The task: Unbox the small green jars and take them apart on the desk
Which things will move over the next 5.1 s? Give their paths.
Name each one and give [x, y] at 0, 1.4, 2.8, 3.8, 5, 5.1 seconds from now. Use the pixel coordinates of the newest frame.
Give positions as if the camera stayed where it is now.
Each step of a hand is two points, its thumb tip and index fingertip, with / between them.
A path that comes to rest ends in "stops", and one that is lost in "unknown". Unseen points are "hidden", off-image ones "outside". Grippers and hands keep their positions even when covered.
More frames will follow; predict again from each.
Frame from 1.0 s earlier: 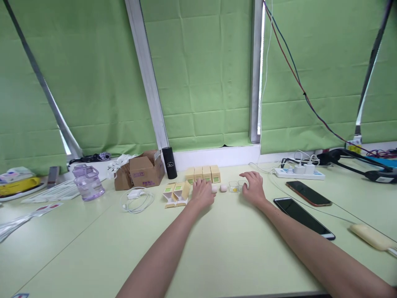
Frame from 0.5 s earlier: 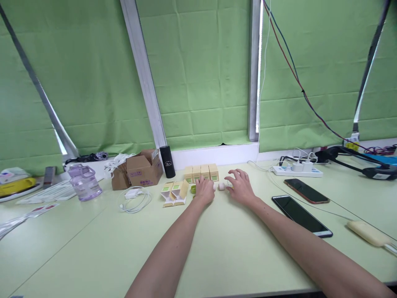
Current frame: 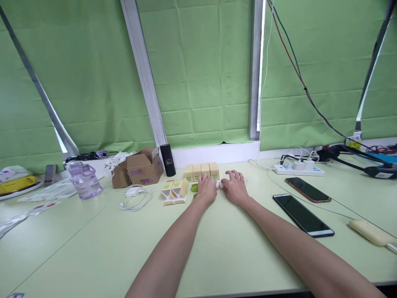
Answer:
left hand: [215, 188]/[215, 189] [192, 191]/[195, 185] [201, 187]/[202, 183] [216, 189]/[214, 187] [218, 187]/[218, 187] [219, 187]/[217, 188]
right hand: [225, 187]/[223, 184] [206, 188]/[203, 192] [230, 188]/[226, 179] [225, 188]/[222, 183] [229, 188]/[225, 185] [229, 188]/[225, 185]

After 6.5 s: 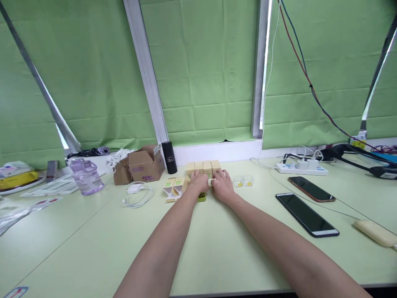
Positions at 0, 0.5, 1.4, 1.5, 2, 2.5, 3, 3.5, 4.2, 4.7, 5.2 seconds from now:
small yellow carton with green label: [216, 168] [216, 168] [216, 168] [216, 168] [216, 168] [216, 168] [216, 168] [216, 168] [215, 171] [215, 184] [215, 203]
green jar lid: [202, 197] [202, 197] [202, 197] [196, 198] [202, 184] stops
left hand: [207, 188]/[207, 187] [207, 188]/[208, 187] [196, 190]/[198, 184] [195, 190]/[196, 185] [192, 190]/[192, 185] [192, 190]/[194, 184] [196, 194]/[203, 189] [193, 196]/[204, 194] [197, 195]/[206, 194] [194, 190]/[202, 188] [205, 198]/[208, 188]
right hand: [214, 185]/[212, 185] [218, 188]/[216, 190] [206, 195]/[202, 196] [204, 198]/[200, 197] [207, 185]/[205, 186] [210, 185]/[207, 185] [227, 200]/[222, 199] [225, 176]/[221, 172] [222, 173]/[218, 168] [220, 185]/[218, 174] [224, 206]/[221, 189]

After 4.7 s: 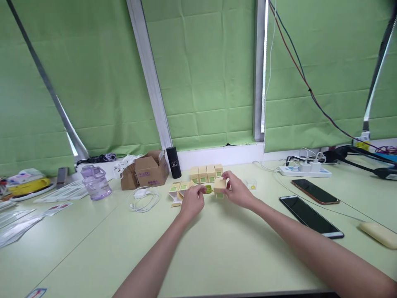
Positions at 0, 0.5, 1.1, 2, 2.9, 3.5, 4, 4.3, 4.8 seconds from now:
small yellow carton with green label: [220, 188] [221, 205] [221, 204] [221, 204] [219, 201] [222, 198] [222, 200] [222, 201] [223, 203]
left hand: [200, 193]/[207, 191] [210, 202]/[213, 191] [209, 204]/[212, 194] [209, 205]/[211, 194] [222, 206]/[214, 196] [217, 204]/[220, 196] [216, 202]/[221, 197] [217, 203]/[220, 199] [222, 207]/[221, 203]
right hand: [224, 189]/[222, 178] [229, 209]/[225, 192] [232, 202]/[228, 192] [233, 201]/[226, 191] [232, 194]/[229, 186] [229, 201]/[229, 186] [229, 202]/[227, 188] [229, 202]/[227, 188] [231, 205]/[226, 188]

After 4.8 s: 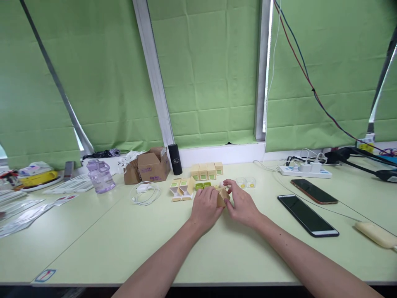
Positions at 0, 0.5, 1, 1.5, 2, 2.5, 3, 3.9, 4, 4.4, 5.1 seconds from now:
left hand: [219, 203]/[219, 198] [220, 205]/[221, 201] [219, 205]/[221, 201] [219, 203]/[216, 195] [221, 203]/[216, 192] [219, 202]/[217, 193] [219, 204]/[217, 185] [218, 204]/[216, 185] [218, 204]/[216, 185] [216, 203]/[219, 186] [213, 200]/[216, 182]
right hand: [228, 200]/[224, 184] [230, 205]/[222, 185] [230, 205]/[222, 186] [228, 194]/[227, 182] [227, 192]/[227, 183] [240, 185]/[237, 176] [235, 192]/[224, 186] [230, 202]/[223, 194] [230, 201]/[223, 193] [226, 195]/[223, 194] [228, 184]/[229, 189]

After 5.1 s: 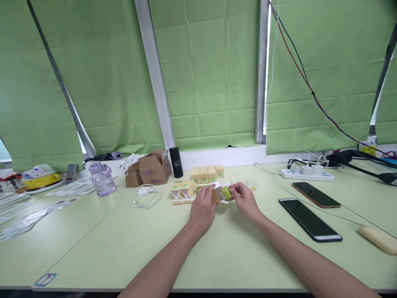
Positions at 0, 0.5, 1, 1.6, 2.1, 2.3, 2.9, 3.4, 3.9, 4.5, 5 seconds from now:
small yellow carton with green label: [216, 195] [218, 194] [211, 190] [206, 188] [207, 190] [208, 191] [213, 190] [217, 192] [220, 187] stops
small clear jar with green lid: [226, 193] [222, 208] [232, 204] [231, 200] [230, 201] stops
left hand: [214, 203]/[217, 185] [216, 205]/[222, 189] [206, 200]/[208, 183] [207, 195]/[200, 179] [209, 189]/[202, 183] [209, 190]/[203, 184] [209, 191]/[210, 186] [213, 191]/[213, 184] [218, 199]/[214, 184] stops
right hand: [229, 187]/[230, 192] [221, 198]/[226, 201] [229, 194]/[235, 196] [231, 188]/[232, 191] [233, 192]/[231, 194] [233, 194]/[231, 196] [227, 191]/[224, 188] [222, 193]/[220, 191] [225, 188]/[225, 186] stops

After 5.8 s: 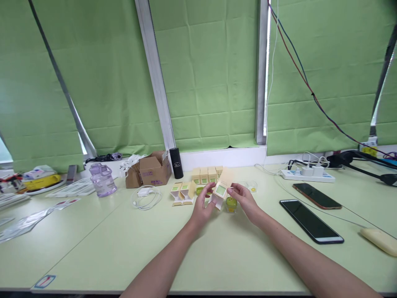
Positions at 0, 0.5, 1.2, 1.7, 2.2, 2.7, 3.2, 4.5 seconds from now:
small yellow carton with green label: [221, 190] [221, 189] [221, 189] [218, 191] [219, 192] [222, 187] [228, 195] [182, 209]
left hand: [219, 200]/[216, 184] [213, 195]/[216, 184] [221, 205]/[216, 186] [215, 192]/[212, 185] [215, 193]/[213, 188] [215, 194]/[214, 191] [217, 202]/[224, 204] [176, 208]/[168, 217]

